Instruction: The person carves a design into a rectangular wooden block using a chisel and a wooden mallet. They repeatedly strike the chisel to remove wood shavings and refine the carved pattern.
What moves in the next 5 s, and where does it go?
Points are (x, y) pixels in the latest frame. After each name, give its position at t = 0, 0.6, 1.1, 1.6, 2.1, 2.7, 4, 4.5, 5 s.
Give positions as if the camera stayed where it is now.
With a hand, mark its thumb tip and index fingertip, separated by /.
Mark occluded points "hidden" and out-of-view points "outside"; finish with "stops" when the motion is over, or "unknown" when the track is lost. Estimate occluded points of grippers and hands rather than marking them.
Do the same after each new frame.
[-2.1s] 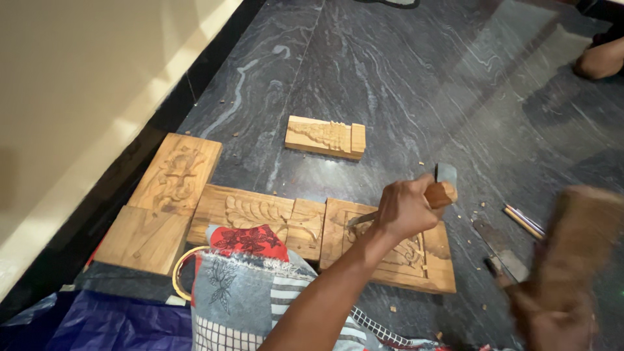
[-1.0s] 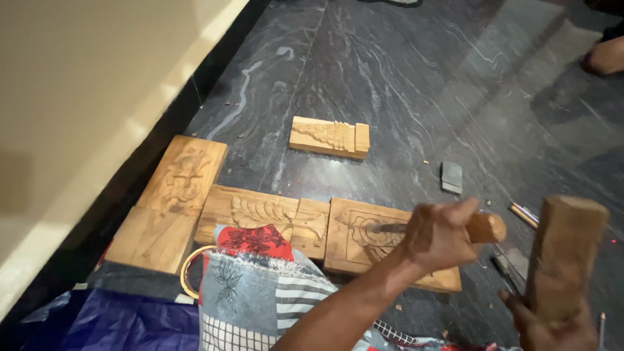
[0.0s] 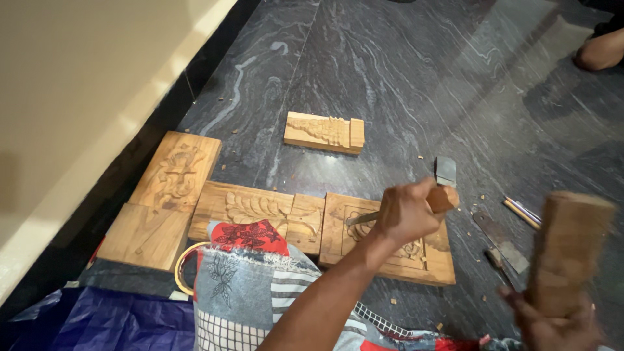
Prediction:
wood-handled chisel: (431, 202) (434, 200) (448, 212) (437, 209) (433, 205) (422, 208) (435, 209) (435, 216) (462, 235)
wooden block mallet: (568, 253) (583, 194) (572, 247) (561, 248) (495, 200) (491, 225) hidden (484, 212) (575, 258)
left hand: (445, 206)/(436, 198) (438, 207)/(434, 194) (459, 216)/(445, 207) (444, 217)/(438, 204) (440, 207)/(434, 199) (441, 218)/(426, 204) (448, 214)/(440, 199) (440, 220)/(438, 203) (479, 230)/(464, 227)
right hand: (520, 291)/(555, 276) (496, 233)/(530, 218) (505, 286)/(537, 288) (504, 288)/(539, 277) (505, 256)/(532, 237) (474, 268)/(506, 247) (569, 260)/(572, 263) (494, 255)/(521, 244) (506, 292)/(542, 299)

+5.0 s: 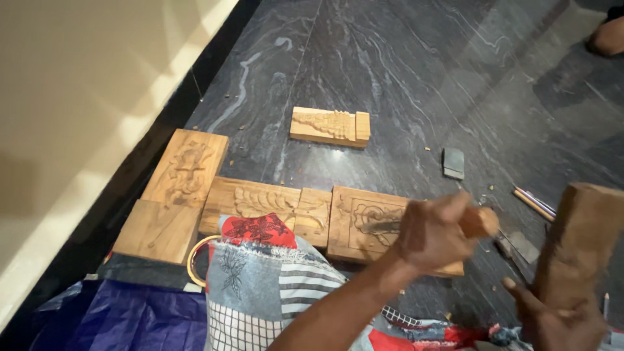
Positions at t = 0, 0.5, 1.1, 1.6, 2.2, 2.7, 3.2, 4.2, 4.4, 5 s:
wood-handled chisel: (464, 223) (447, 218) (441, 203) (438, 204) (438, 211) (443, 225) (439, 212) stops
wooden block mallet: (581, 246) (562, 245) (587, 242) (613, 238) (564, 236) (568, 250) (567, 249) (500, 218) (487, 212) (492, 226)
left hand: (482, 218)/(466, 215) (452, 224)/(446, 211) (448, 218)/(443, 196) (453, 227)/(439, 201) (453, 210)/(441, 204) (460, 228)/(443, 217) (451, 218)/(448, 205) (448, 223)/(437, 207) (444, 219)/(441, 203) (440, 218)/(438, 207)
right hand: (510, 280)/(547, 287) (506, 289)/(542, 280) (558, 265)/(584, 268) (555, 230)/(553, 236) (500, 269)/(541, 264) (508, 284)/(542, 276) (508, 284)/(538, 284) (560, 267)/(582, 267) (505, 259)/(528, 248) (491, 264)/(516, 261)

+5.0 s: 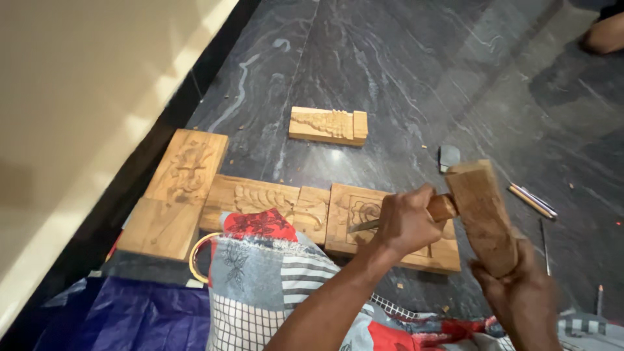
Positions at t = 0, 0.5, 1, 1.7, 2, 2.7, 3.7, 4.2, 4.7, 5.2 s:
wood-handled chisel: (431, 210) (438, 218) (433, 212) (431, 216) (451, 231) (439, 225) (432, 227) (442, 232) (438, 229) (434, 227)
wooden block mallet: (484, 217) (564, 231) (602, 260) (578, 221) (545, 229) (552, 233) (483, 238) (548, 241) (571, 242) (603, 265)
left hand: (434, 211)/(431, 200) (449, 227)/(439, 207) (444, 220)/(432, 203) (437, 221)/(431, 208) (454, 232)/(445, 223) (450, 234)/(439, 218) (447, 224)/(433, 219) (453, 238)/(440, 226) (447, 233)/(439, 221) (442, 229)/(436, 216)
right hand: (483, 255)/(507, 251) (504, 269)/(538, 272) (541, 252)/(552, 264) (491, 261)/(518, 256) (488, 266)/(523, 254) (504, 275)/(545, 261) (474, 282)/(503, 260) (495, 280)/(530, 270) (519, 283)/(547, 266) (535, 253)/(537, 267)

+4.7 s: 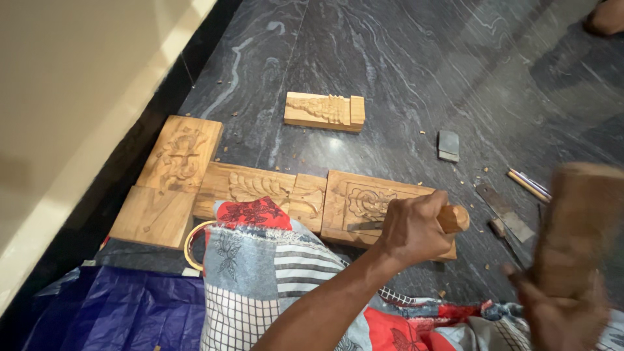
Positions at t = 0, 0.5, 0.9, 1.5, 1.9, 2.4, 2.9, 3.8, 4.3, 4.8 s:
wood-handled chisel: (441, 219) (437, 217) (435, 219) (417, 219) (341, 150) (368, 136) (372, 146) (375, 156) (369, 146) (371, 159)
wooden block mallet: (577, 232) (610, 256) (508, 224) (475, 233) (512, 239) (520, 239) (512, 239) outside (590, 108) (399, 138)
left hand: (450, 223)/(441, 211) (445, 219)/(439, 206) (453, 211)/(436, 209) (433, 214)/(424, 209) (364, 146)/(365, 148) (389, 132)/(395, 127) (403, 141)/(395, 147) (397, 153)/(393, 156) (391, 141)/(386, 148) (394, 160)/(389, 159)
right hand: (522, 273)/(552, 256) (539, 243)/(541, 258) (512, 259)/(532, 264) (466, 282)/(497, 264) (469, 286)/(490, 279) (478, 284)/(499, 280) (474, 284)/(496, 277) (542, 146)/(569, 138) (515, 191)/(576, 165) (458, 161)/(475, 144)

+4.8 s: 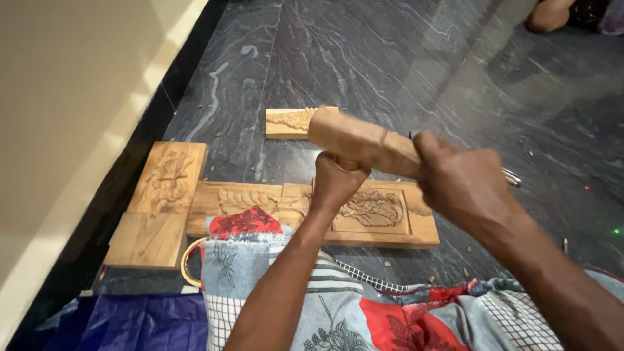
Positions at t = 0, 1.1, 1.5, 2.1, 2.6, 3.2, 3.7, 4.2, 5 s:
wood-handled chisel: (346, 166) (340, 161) (354, 172) (346, 165) (355, 178) (347, 166) (349, 194) (320, 152) (350, 126)
wooden block mallet: (366, 143) (495, 108) (603, 95) (522, 118) (606, 98) (530, 118) (375, 173) (467, 193) (460, 205)
left hand: (367, 164)/(363, 164) (358, 158)/(357, 160) (371, 172)/(369, 173) (364, 161)/(360, 168) (373, 176)/(370, 179) (365, 164)/(361, 168) (372, 192)/(367, 183) (312, 120)/(309, 122) (377, 113)/(368, 125)
right hand: (419, 159)/(430, 142) (475, 187)/(523, 160) (498, 150)/(535, 137) (485, 189)/(540, 166) (502, 128)/(539, 133) (495, 184)/(551, 171) (440, 196)/(438, 174) (441, 246)/(465, 229) (434, 243)/(446, 240)

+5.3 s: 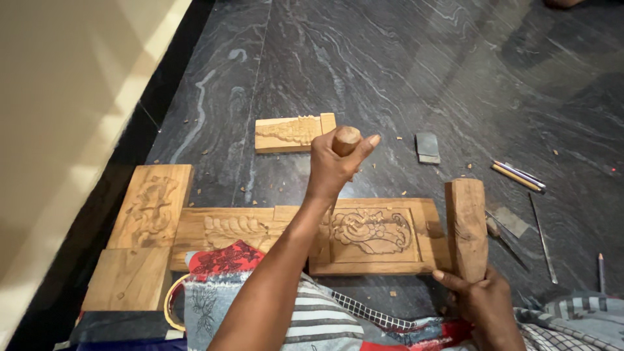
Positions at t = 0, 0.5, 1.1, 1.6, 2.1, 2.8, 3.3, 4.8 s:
wood-handled chisel: (343, 149) (345, 152) (355, 158) (338, 144) (334, 156) (289, 143) (329, 153) (336, 162)
wooden block mallet: (468, 229) (470, 230) (466, 232) (462, 236) (461, 201) (460, 119) (559, 179) (614, 119)
left hand: (376, 138)/(363, 152) (376, 143)/(364, 155) (378, 154)/(372, 152) (358, 141)/(355, 145) (354, 156)/(350, 159) (311, 133)/(312, 139) (355, 145)/(347, 154) (357, 155)/(352, 159)
right hand: (439, 275)/(455, 268) (440, 278)/(456, 273) (437, 277)/(449, 270) (437, 286)/(450, 278) (535, 115)/(547, 134) (429, 201)/(464, 166) (471, 242)/(507, 237) (503, 195)/(552, 179)

